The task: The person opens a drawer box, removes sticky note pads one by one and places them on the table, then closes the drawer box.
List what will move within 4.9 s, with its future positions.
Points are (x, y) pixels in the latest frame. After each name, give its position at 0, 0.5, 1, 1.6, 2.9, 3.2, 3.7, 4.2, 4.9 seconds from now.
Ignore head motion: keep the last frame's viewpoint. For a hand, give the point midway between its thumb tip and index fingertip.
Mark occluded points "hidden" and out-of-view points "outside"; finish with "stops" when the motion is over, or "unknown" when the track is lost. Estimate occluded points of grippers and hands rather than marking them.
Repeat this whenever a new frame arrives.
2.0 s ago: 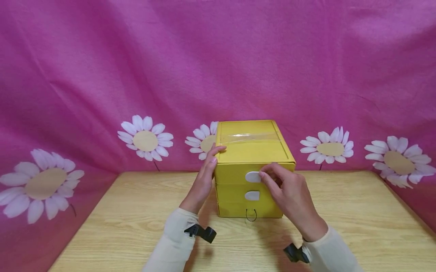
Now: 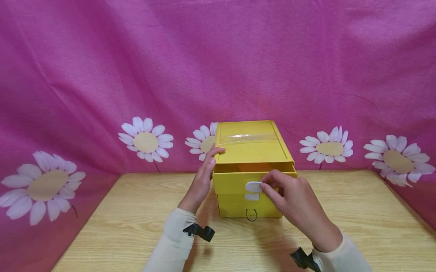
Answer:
yellow plastic drawer with white handle: (254, 181) (254, 183) (254, 185) (255, 188) (255, 193) (256, 195) (256, 197) (257, 199) (257, 201)
right hand: (262, 184) (263, 186) (263, 190) (263, 196) (265, 210) (266, 214) (268, 219) (270, 222) (272, 229)

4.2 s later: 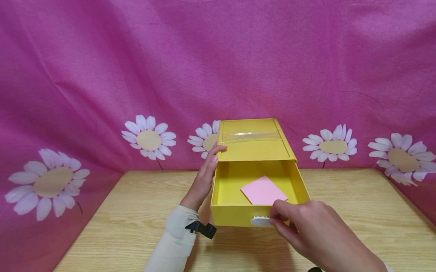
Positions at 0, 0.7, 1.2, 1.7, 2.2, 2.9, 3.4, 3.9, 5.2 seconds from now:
pink sticky note pad: (264, 192) (264, 192) (264, 192) (264, 192) (264, 192) (264, 192) (264, 192) (264, 192) (256, 202)
right hand: (273, 220) (275, 227) (275, 234) (276, 235) (273, 231) (270, 219) (265, 208) (267, 200) (264, 207)

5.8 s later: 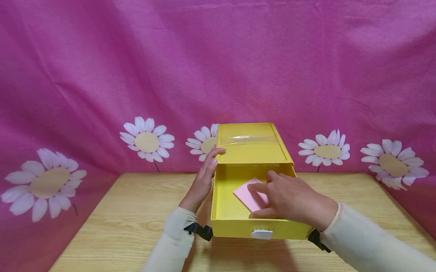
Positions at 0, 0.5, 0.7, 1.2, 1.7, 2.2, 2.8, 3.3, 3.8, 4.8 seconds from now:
pink sticky note pad: (253, 196) (252, 194) (253, 194) (252, 192) (252, 190) (253, 190) (253, 190) (253, 190) (252, 186) (262, 180)
right hand: (253, 203) (250, 198) (252, 197) (252, 193) (255, 192) (258, 198) (258, 198) (260, 198) (260, 194) (266, 186)

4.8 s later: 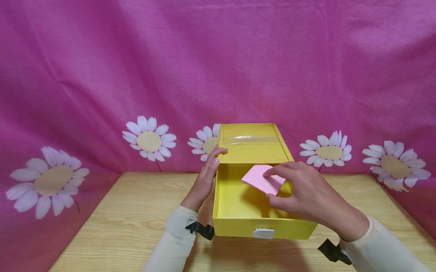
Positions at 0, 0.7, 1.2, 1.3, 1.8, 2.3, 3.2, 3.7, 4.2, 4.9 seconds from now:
pink sticky note pad: (264, 180) (273, 182) (283, 184) (284, 184) (296, 183) (307, 184) (317, 187) (319, 187) (326, 183) (333, 183)
right hand: (268, 186) (278, 189) (287, 190) (289, 190) (300, 191) (310, 192) (316, 193) (317, 193) (324, 189) (330, 186)

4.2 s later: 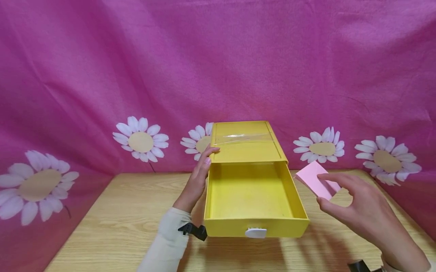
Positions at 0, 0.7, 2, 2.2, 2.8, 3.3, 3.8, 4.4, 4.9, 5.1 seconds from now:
pink sticky note pad: (318, 181) (325, 180) (332, 187) (333, 188) (332, 192) (332, 196) (331, 200) (329, 204) stops
right hand: (316, 186) (323, 183) (329, 188) (328, 190) (330, 193) (329, 197) (327, 201) (326, 207) stops

